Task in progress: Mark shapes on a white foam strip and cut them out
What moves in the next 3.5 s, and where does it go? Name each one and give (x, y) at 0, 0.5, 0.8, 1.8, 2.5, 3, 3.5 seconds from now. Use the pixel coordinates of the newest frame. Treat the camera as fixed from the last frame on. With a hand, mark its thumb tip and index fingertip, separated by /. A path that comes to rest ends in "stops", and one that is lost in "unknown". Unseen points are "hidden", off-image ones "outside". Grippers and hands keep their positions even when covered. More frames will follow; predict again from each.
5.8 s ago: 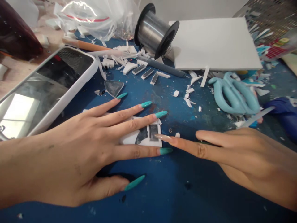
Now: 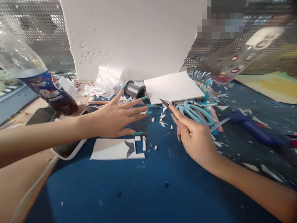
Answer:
white foam strip with gray markings: (116, 149) (116, 149) (116, 149) (118, 153) (115, 154) (117, 164) (127, 166)
craft knife: (173, 110) (171, 111) (171, 111) (157, 123) (155, 125) (156, 145) (143, 153)
left hand: (136, 131)/(146, 117) (142, 134)/(152, 122) (139, 131)/(151, 122) (113, 177)/(135, 163) (115, 167)/(114, 129) (112, 171)/(112, 139) outside/(135, 222)
right hand: (181, 121)/(167, 104) (178, 121)/(165, 106) (179, 122)/(165, 106) (172, 129)/(149, 116) (170, 133)/(148, 118) (164, 149)/(148, 142) (171, 154)/(139, 149)

